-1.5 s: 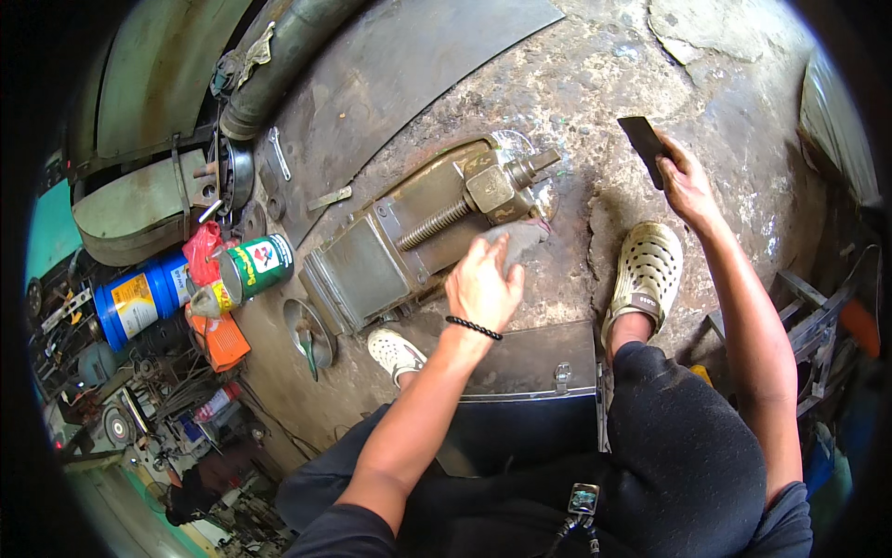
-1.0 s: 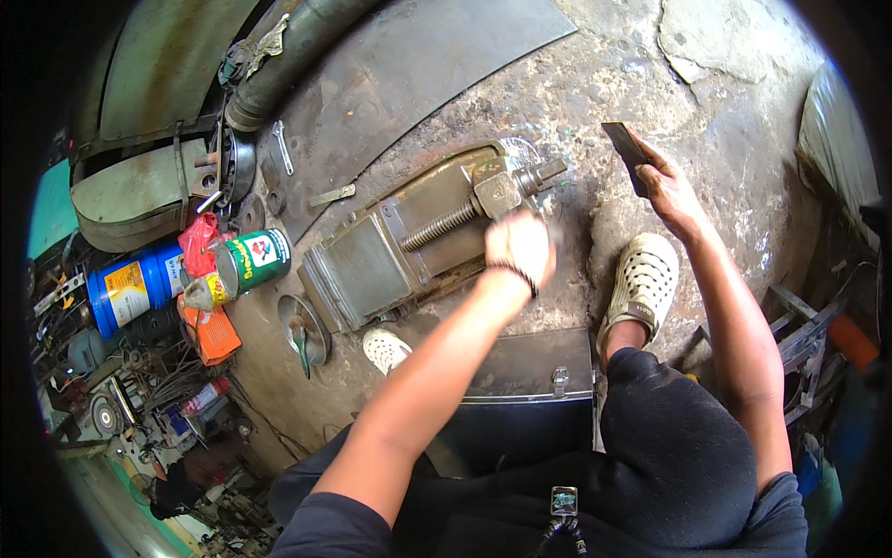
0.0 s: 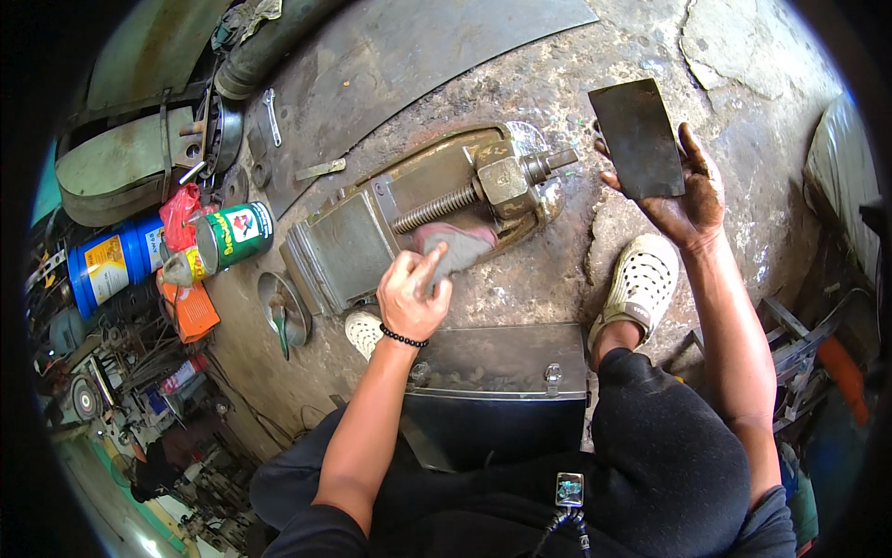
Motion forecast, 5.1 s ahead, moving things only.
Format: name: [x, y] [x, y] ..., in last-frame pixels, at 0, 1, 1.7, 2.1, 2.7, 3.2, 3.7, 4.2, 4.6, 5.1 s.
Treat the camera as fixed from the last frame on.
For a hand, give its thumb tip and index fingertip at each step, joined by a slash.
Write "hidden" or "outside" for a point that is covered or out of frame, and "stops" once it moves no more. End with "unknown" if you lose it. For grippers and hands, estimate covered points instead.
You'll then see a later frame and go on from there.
maroon and grey rag: [457, 246] [477, 288] stops
dark sandpaper sheet: [637, 138] [567, 141] [556, 169] [565, 181] [587, 167] [567, 168] [566, 161] [566, 158] [560, 151] [557, 144]
left hand: [441, 279]/[444, 245] [439, 173]/[431, 160] stops
right hand: [678, 125]/[626, 113] [558, 162]/[558, 137] [548, 199]/[553, 147] [556, 183]/[539, 147] [573, 175]/[566, 141] [558, 192]/[554, 153] [561, 192]/[551, 151] [559, 195]/[554, 157] [554, 190]/[550, 148] [551, 180]/[553, 156]

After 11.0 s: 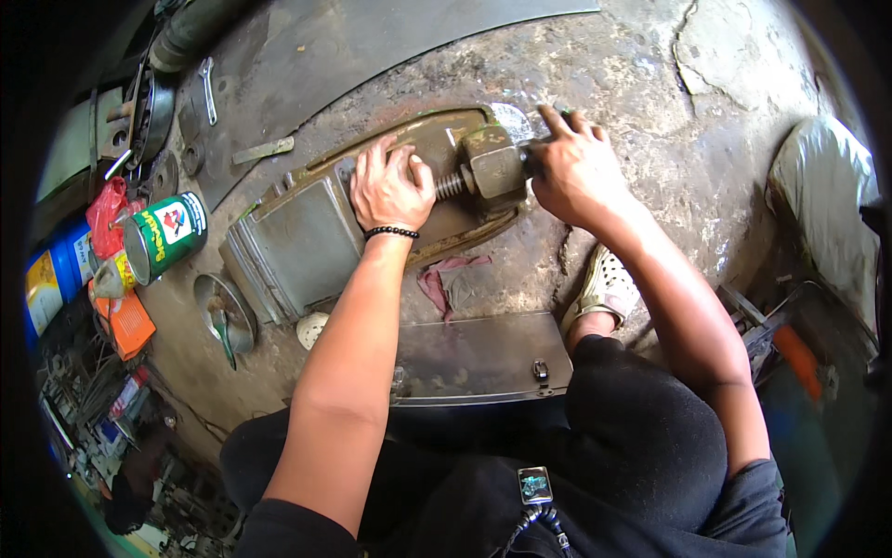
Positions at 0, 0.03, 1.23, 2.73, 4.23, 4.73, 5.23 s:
dark sandpaper sheet: [553, 131] [550, 125] [554, 134] [556, 137] [551, 133] [553, 137] [559, 153]
right hand: [544, 172]/[545, 156] [544, 169]/[544, 153] [547, 172]/[542, 151] [544, 175]/[539, 146] [546, 173]/[542, 153] [542, 178]/[548, 162] [558, 197]/[550, 164]

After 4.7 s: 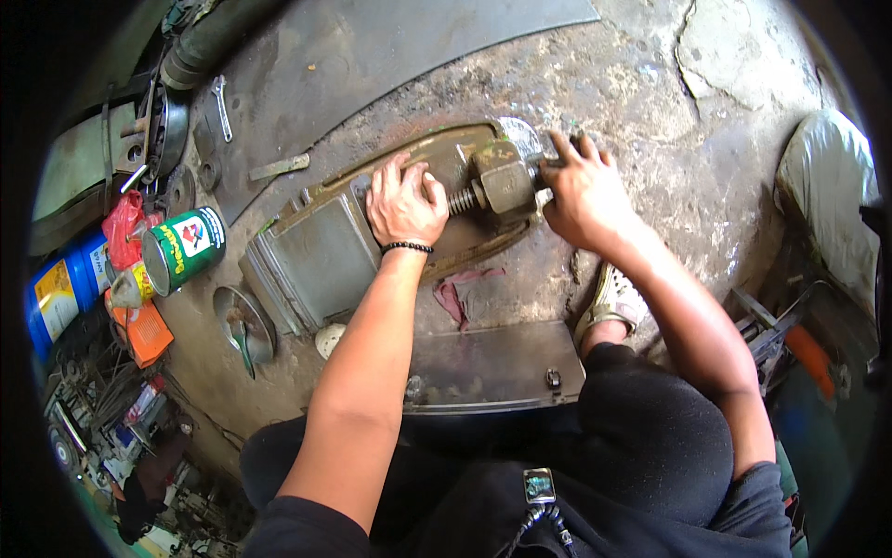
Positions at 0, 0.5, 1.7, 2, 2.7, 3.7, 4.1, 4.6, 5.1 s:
maroon and grey rag: [466, 293] [466, 293] [481, 279] [500, 293] [503, 128] [509, 174] [397, 169] [438, 178] [438, 182]
dark sandpaper sheet: [560, 153] [567, 170] [615, 194] [631, 185] [647, 189] [628, 175] [620, 177] [594, 174] [575, 174]
left hand: [426, 179]/[421, 167] [424, 178]/[419, 167] [489, 294]/[474, 279] [477, 292]/[469, 286] [524, 153]/[496, 154] [509, 209]/[500, 203] [398, 189]/[390, 183] [435, 178]/[427, 185] [453, 188]/[441, 193]
right hand: [551, 195]/[556, 178] [567, 213]/[559, 181] [616, 219]/[606, 173] [629, 210]/[622, 165] [646, 209]/[639, 167] [629, 197]/[618, 152] [622, 200]/[606, 158] [596, 210]/[577, 169] [581, 207]/[557, 174]

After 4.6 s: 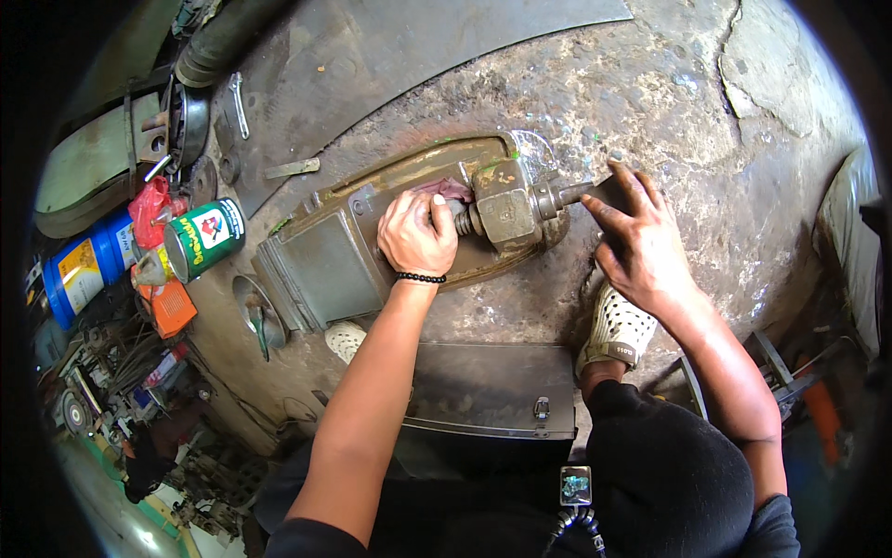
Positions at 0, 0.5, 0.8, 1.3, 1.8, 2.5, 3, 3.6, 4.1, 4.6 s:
dark sandpaper sheet: [610, 202] [587, 203] [578, 206] [581, 251] [546, 251] [561, 268] [538, 261] [538, 253] [531, 257] [535, 263]
left hand: [437, 195]/[431, 200] [456, 205]/[444, 210] [454, 203]/[443, 210] [459, 207]/[446, 212] stops
right hand: [608, 243]/[591, 195] [589, 241]/[567, 201] [568, 239]/[558, 199] [604, 251]/[555, 194] [586, 223]/[544, 192] [586, 242]/[557, 198] [585, 248]/[548, 200] [581, 250]/[550, 198] [576, 245]/[545, 195] [583, 240]/[547, 195]

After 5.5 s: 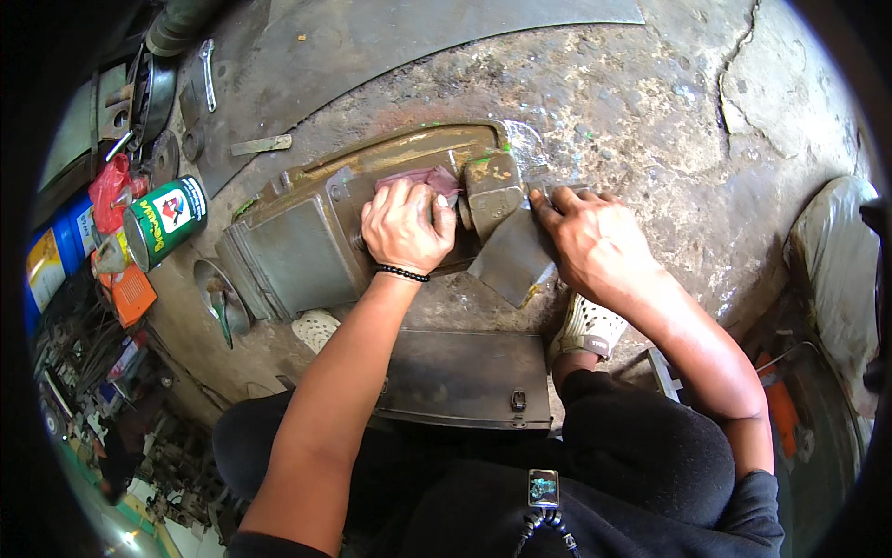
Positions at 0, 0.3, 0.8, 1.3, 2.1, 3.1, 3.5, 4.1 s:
dark sandpaper sheet: [513, 257] [510, 254] [509, 249] [513, 251] [517, 255] [526, 259] [521, 255] [556, 262]

